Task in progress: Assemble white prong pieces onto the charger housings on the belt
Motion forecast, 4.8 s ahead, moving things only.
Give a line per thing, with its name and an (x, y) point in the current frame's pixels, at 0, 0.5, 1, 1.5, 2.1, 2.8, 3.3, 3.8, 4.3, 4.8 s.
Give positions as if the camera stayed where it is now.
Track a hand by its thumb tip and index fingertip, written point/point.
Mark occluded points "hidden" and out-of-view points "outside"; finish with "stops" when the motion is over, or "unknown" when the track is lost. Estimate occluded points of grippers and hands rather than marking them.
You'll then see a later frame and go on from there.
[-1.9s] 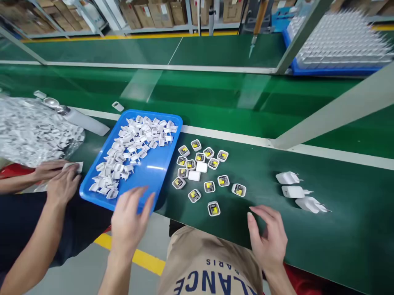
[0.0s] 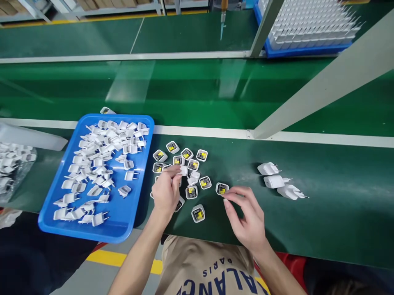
white charger housing: (222, 189) (222, 189) (222, 189) hidden hidden hidden (249, 188) (255, 187) stops
white prong piece: hidden hidden (205, 199) (264, 203) (239, 199) (238, 199) (254, 190) (260, 189) stops
white prong piece: (193, 178) (193, 178) (193, 178) (193, 178) (193, 178) (193, 178) (193, 178) (206, 175) (222, 171) (280, 221)
left hand: (177, 171)/(178, 173) (178, 187)/(180, 178) (196, 208)/(203, 203) (223, 189)/(228, 187) (237, 199)/(232, 198) (237, 198)/(231, 198) (193, 194)/(191, 189) (190, 179)/(193, 178) (215, 141)/(215, 136) (235, 185)/(233, 179)
right hand: (228, 200)/(222, 197) (231, 199)/(225, 197) (231, 209)/(225, 201) (263, 201)/(261, 198) (241, 200)/(238, 199) (242, 199)/(234, 201) (252, 195)/(252, 194) (198, 181)/(199, 175) (226, 170)/(224, 172) (285, 224)/(287, 223)

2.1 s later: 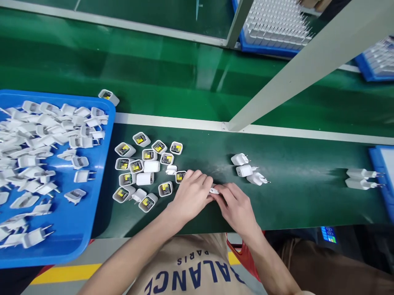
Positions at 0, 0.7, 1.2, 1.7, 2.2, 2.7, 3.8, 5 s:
white charger housing: (108, 98) (108, 98) (108, 98) (108, 98) (108, 98) hidden (214, 205) (240, 186)
white prong piece: (214, 191) (213, 191) (227, 180) (232, 178) stops
white prong piece: (171, 170) (171, 170) (171, 170) (183, 167) (197, 164) (247, 207) (217, 202) (246, 188)
left hand: (212, 191)/(207, 190) (211, 190)/(206, 191) (164, 192)/(163, 186) (162, 175)/(166, 174) (188, 132)/(189, 127) (209, 177)/(207, 172) (208, 203)/(208, 202) (64, 202)/(66, 195)
right hand: (215, 192)/(212, 191) (215, 191)/(209, 193) (225, 186)/(225, 184) (171, 177)/(171, 170) (200, 164)/(198, 165) (252, 209)/(254, 208) (219, 207)/(215, 206) (250, 210)/(254, 186)

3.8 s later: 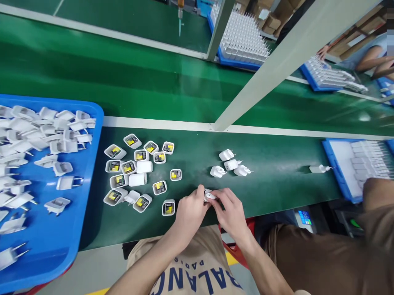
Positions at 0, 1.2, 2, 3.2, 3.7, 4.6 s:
white charger housing: (176, 175) (176, 175) (182, 176) hidden (201, 171) (202, 170)
white charger housing: (207, 196) (228, 179) stops
white prong piece: (210, 195) (233, 179) stops
white prong piece: (57, 205) (62, 204) (216, 189) (198, 181) (202, 169) (204, 169)
left hand: (201, 198)/(202, 196) (46, 211)/(47, 203) (181, 176)/(182, 171) (193, 183)/(193, 180) (199, 176)/(199, 167) (205, 180)/(207, 169)
right hand: (212, 196)/(208, 197) (238, 193)/(240, 173) (211, 191)/(211, 179) (198, 178)/(197, 183) (206, 169)/(209, 163) (206, 174)/(205, 168)

